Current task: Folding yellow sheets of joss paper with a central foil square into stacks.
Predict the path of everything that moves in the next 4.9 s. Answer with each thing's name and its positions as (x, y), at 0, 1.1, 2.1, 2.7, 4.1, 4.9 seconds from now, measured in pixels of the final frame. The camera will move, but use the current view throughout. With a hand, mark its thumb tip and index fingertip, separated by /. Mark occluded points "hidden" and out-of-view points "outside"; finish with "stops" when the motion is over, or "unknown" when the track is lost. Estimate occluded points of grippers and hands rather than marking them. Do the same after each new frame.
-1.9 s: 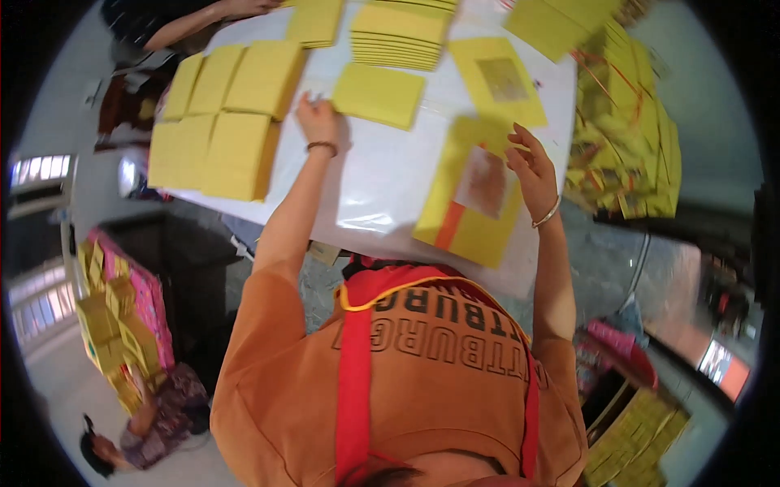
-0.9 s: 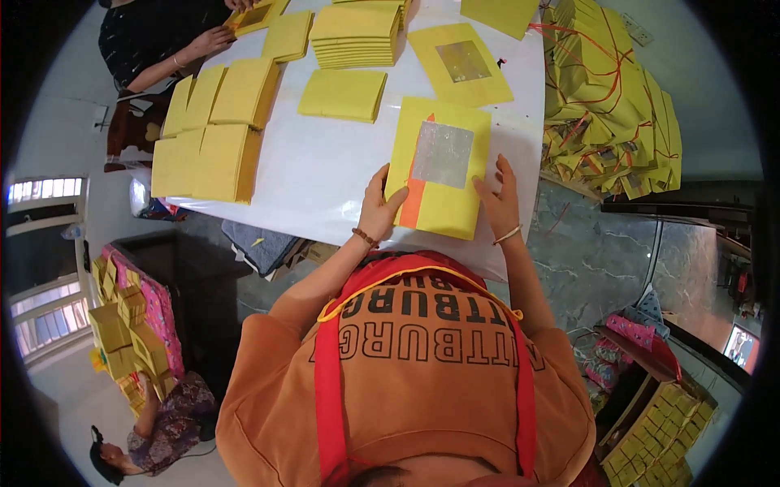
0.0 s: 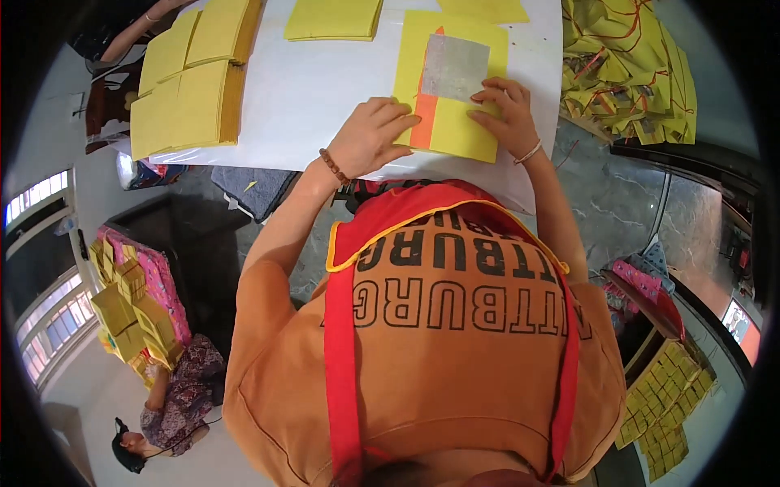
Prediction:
left hand: (406, 149)/(416, 120) (401, 129)/(399, 128) (394, 98)/(399, 108) (392, 99)/(400, 108) (404, 89)/(394, 103) (403, 82)/(390, 61)
right hand: (476, 116)/(477, 99) (498, 103)/(480, 106) (474, 117)/(480, 91) (479, 114)/(479, 94) (492, 114)/(498, 102) (491, 107)/(495, 98)

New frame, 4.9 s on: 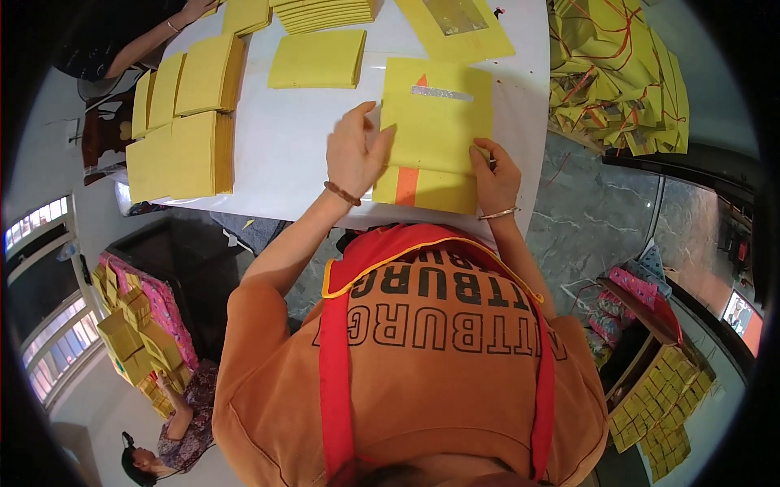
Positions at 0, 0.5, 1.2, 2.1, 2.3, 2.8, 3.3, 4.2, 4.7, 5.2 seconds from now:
thin bunch of yellow joss paper sheets: (434, 133) (431, 132) (432, 132) (305, 53) (312, 58) (318, 60) (319, 60) (313, 62) stops
left hand: (386, 133)/(372, 110) (449, 164)/(456, 130) (429, 161)/(431, 114) (301, 65)/(312, 39) (307, 69)/(323, 45) (320, 88)/(339, 58) (346, 92)/(334, 55) (379, 163)/(386, 135) (383, 184)/(380, 178) (377, 160)/(378, 168)
right hand: (475, 151)/(479, 141) (468, 157)/(482, 133) (431, 158)/(438, 123) (497, 151)/(495, 138) (489, 156)/(486, 143) (482, 157)/(480, 144) (479, 154)/(478, 142) (453, 164)/(456, 151) (475, 149)/(464, 153) (464, 167)/(465, 140)

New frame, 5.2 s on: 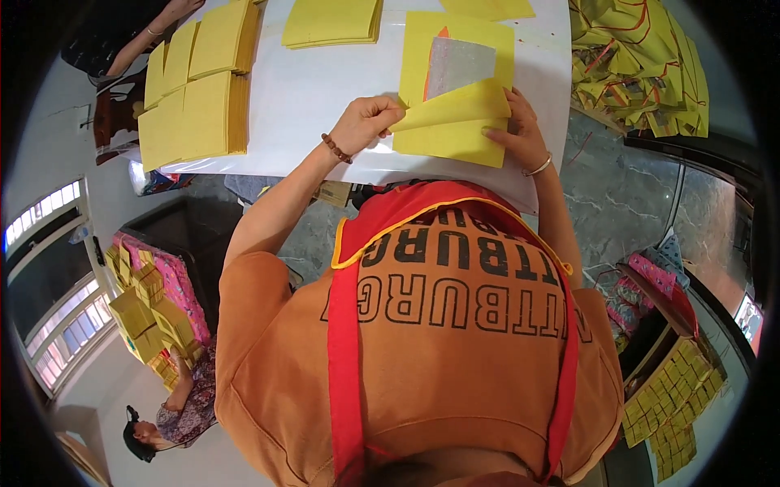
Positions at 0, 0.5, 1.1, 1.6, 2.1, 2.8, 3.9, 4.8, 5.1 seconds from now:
left hand: (400, 113)/(401, 122) (399, 112)/(399, 125) (413, 138)/(443, 124) (411, 156)/(432, 128) (414, 147)/(429, 128) (412, 153)/(437, 128) (421, 110)/(419, 69) (413, 106)/(408, 106) (415, 92)/(404, 105)
right hand: (490, 125)/(489, 99) (488, 126)/(488, 99) (488, 119)/(488, 108) (487, 118)/(489, 106) (488, 119)/(490, 105) (491, 116)/(492, 105) (493, 120)/(491, 105) (498, 118)/(500, 111) (500, 102)/(516, 92)

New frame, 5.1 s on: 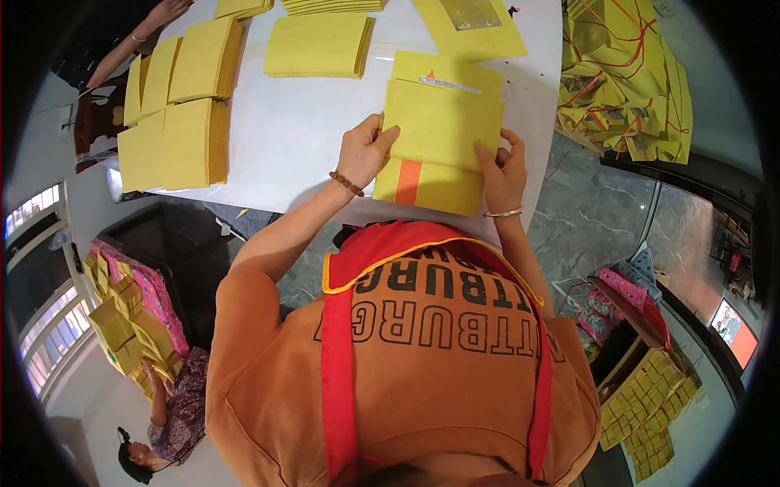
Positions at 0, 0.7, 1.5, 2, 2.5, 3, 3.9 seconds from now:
thin bunch of yellow joss paper sheets: (442, 125) (439, 122) (440, 125) (439, 121) (436, 127) (404, 80) (324, 47)
left hand: (396, 132)/(384, 143) (387, 125)/(381, 116) (434, 156)/(443, 127) (424, 152)/(433, 115) (425, 164)/(441, 126) (392, 102)/(406, 69) (323, 77)/(331, 46)
right hand: (480, 147)/(496, 135) (477, 137)/(491, 133) (418, 159)/(430, 119) (422, 150)/(434, 115) (444, 139)/(466, 96) (558, 119)/(561, 91) (500, 134)/(495, 116)

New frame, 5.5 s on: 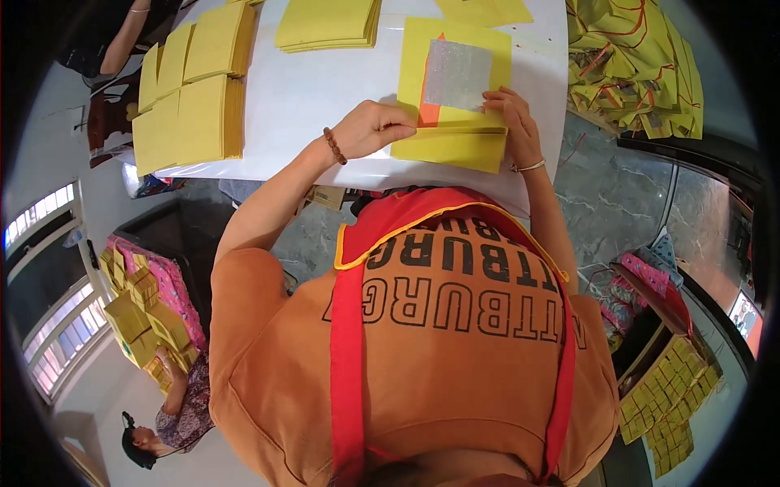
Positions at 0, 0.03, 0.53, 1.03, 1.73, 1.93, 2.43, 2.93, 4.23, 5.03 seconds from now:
thin bunch of yellow joss paper sheets: (452, 90) (452, 90) (452, 89) (453, 88) (458, 90) (454, 87) (454, 91) (455, 89) (450, 86) (326, 14)
left hand: (409, 133)/(409, 131) (409, 132)/(407, 131) (408, 124)/(409, 129) (397, 115)/(418, 92) (411, 102)/(408, 104) (408, 102)/(405, 108) (411, 100)/(396, 79) (466, 109)/(471, 78) (439, 114)/(453, 91) (310, 34)/(321, 14)
right hand: (505, 104)/(485, 104) (506, 104)/(486, 104) (505, 108)/(487, 103) (489, 125)/(484, 113) (493, 115)/(497, 109) (494, 111)/(499, 100) (492, 113)/(498, 96) (491, 110)/(496, 96) (505, 89)/(509, 54) (502, 102)/(498, 91)

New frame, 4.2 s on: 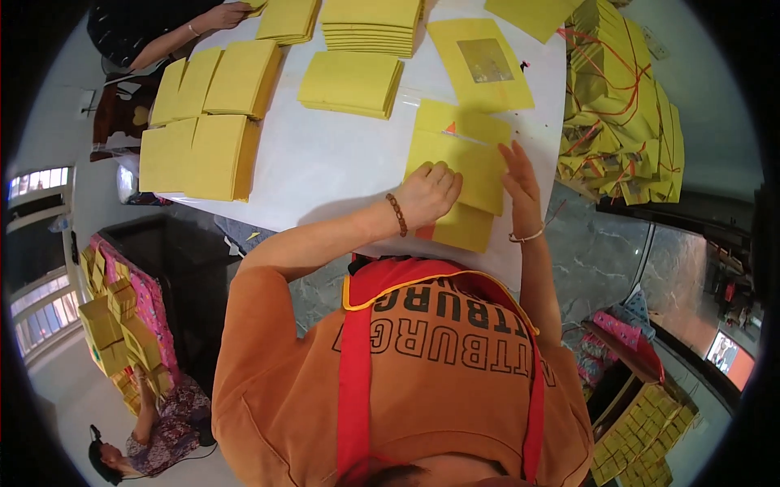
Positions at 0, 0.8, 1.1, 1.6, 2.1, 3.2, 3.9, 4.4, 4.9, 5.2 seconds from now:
thin bunch of yellow joss paper sheets: (457, 172) (356, 78) stops
thin bunch of yellow joss paper sheets: hidden hidden hidden hidden hidden (456, 175) (459, 177) (451, 203) (452, 183) (453, 180)
left hand: (441, 193)/(457, 173) (335, 92)/(349, 74) (339, 105)/(356, 85) (349, 117)/(357, 88) (348, 108)/(366, 79) (415, 210)/(414, 209) (412, 205)/(426, 180) (399, 224)/(417, 210) (411, 190)/(408, 189) (413, 181)/(414, 185)
right hand: (503, 176)/(511, 143) (498, 186)/(496, 175) (494, 187)/(491, 176) (491, 185)/(490, 173) (477, 201)/(477, 189) (500, 192)/(482, 187) (482, 203)/(479, 187) (484, 241)/(478, 230) (484, 204)/(493, 188) (484, 196)/(490, 181)

